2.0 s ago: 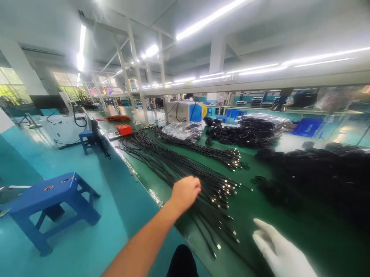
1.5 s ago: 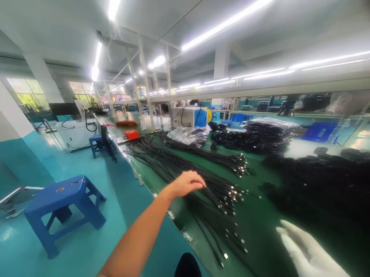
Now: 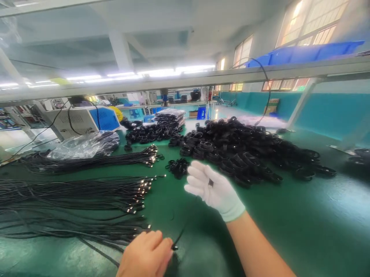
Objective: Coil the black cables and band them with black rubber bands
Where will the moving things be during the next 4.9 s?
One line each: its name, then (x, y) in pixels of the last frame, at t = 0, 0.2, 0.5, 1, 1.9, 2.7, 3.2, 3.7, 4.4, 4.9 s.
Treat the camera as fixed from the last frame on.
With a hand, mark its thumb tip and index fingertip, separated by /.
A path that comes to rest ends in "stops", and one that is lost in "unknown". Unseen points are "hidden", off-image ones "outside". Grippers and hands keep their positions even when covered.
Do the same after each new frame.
black cable: (180, 235) (185, 239) (176, 225) (191, 205) (182, 217) (178, 222) (165, 255) (168, 227) (172, 224) (164, 251)
left hand: (167, 249)/(169, 252) (169, 254)/(173, 253) (167, 193)/(168, 198) (165, 210)/(168, 219) (155, 219)/(158, 225) (155, 215)/(158, 224) (161, 238)/(158, 236) unknown
right hand: (204, 166)/(200, 167) (194, 175)/(184, 174) (176, 215)/(155, 224) (188, 182)/(188, 188) (176, 199)/(167, 195) (175, 206)/(162, 200) (158, 241)/(148, 241) (167, 208)/(159, 203) (166, 206)/(161, 200) (155, 240)/(146, 238)

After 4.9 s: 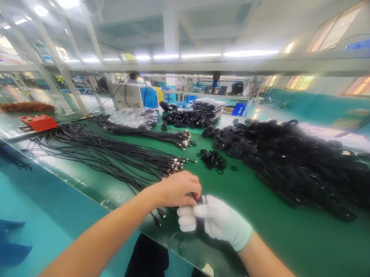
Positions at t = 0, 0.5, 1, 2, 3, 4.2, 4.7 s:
black cable: (200, 222) (203, 226) (200, 212) (207, 217) (202, 215) (202, 207) (216, 201)
left hand: (197, 202)/(197, 202) (196, 202)/(192, 205) (192, 195)/(196, 196) (197, 212)/(207, 209) (194, 203)/(209, 206) (194, 198)/(199, 198) (201, 189)/(203, 183)
right hand: (196, 210)/(185, 204) (200, 211)/(188, 216) (197, 207)/(184, 211) (203, 240)/(196, 257) (194, 232)/(186, 199) (192, 211)/(192, 214) (210, 198)/(205, 198)

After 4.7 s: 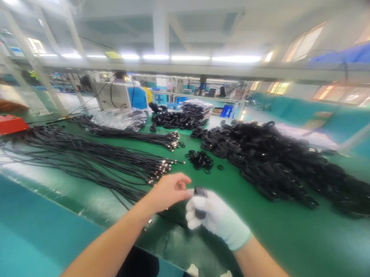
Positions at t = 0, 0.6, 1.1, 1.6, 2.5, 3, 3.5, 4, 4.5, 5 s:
black cable: (200, 202) (228, 183) (218, 188) (212, 198) (200, 195) (205, 196) (200, 195) (194, 190) (192, 192) (191, 193)
left hand: (187, 191)/(190, 184) (206, 175)/(206, 177) (196, 190)/(193, 194) (189, 228)/(191, 221) (188, 201)/(192, 206) (192, 187)/(193, 181) (195, 189)/(203, 179) (192, 189)/(192, 192) (194, 196)/(190, 198) (191, 198)/(188, 200)
right hand: (194, 198)/(191, 199) (219, 175)/(221, 175) (215, 195)/(205, 187) (199, 203)/(195, 193) (195, 203)/(192, 187) (200, 213)/(191, 187) (206, 183)/(190, 192) (191, 201)/(187, 188) (191, 204)/(185, 191) (189, 203)/(184, 192)

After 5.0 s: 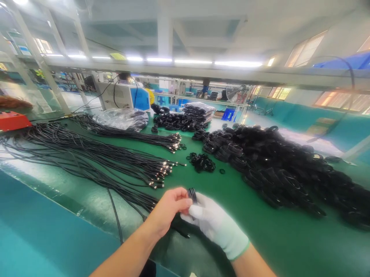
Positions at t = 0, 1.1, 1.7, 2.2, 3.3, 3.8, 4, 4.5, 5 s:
black cable: (193, 197) (195, 204) (207, 196) (209, 195) (263, 148) hidden hidden hidden hidden
left hand: (193, 202)/(190, 204) (186, 203)/(197, 188) (180, 180)/(182, 179) (182, 182)/(184, 185) (182, 187)/(183, 193) (183, 194)/(184, 194) (173, 198)/(173, 196) (99, 183)/(106, 182) (103, 178)/(110, 177)
right hand: (191, 208)/(185, 195) (202, 191)/(180, 213) (210, 203)/(208, 182) (215, 206)/(213, 181) (257, 154)/(267, 144) unknown

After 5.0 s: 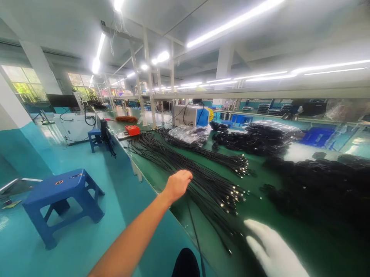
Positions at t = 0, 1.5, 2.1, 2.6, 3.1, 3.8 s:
black cable: (198, 191) (278, 207) (315, 264) (323, 236) outside outside
left hand: (189, 181)/(192, 182) (210, 126)/(215, 124) (317, 255)/(323, 265) (275, 220)/(275, 225) unknown
right hand: (252, 235)/(247, 221) (317, 264)/outside (293, 266)/(277, 269) outside outside outside/(345, 259)

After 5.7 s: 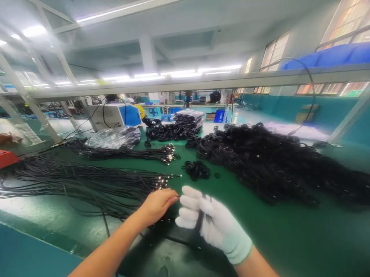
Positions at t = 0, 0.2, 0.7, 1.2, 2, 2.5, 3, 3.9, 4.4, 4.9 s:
black cable: (200, 218) (205, 208) (186, 255) (197, 212) (179, 240) (183, 252) (183, 247) hidden hidden outside
left hand: (177, 199)/(181, 204) (182, 215)/(181, 221) (179, 230)/(179, 226) (169, 207)/(170, 214) (179, 226)/(173, 219) (178, 224)/(172, 228) (177, 219)/(175, 223) unknown
right hand: (202, 200)/(192, 195) (207, 189)/(198, 182) (181, 237)/(167, 241) (198, 195)/(190, 185) (176, 227)/(167, 223) (178, 234)/(169, 240) (181, 232)/(171, 236) unknown

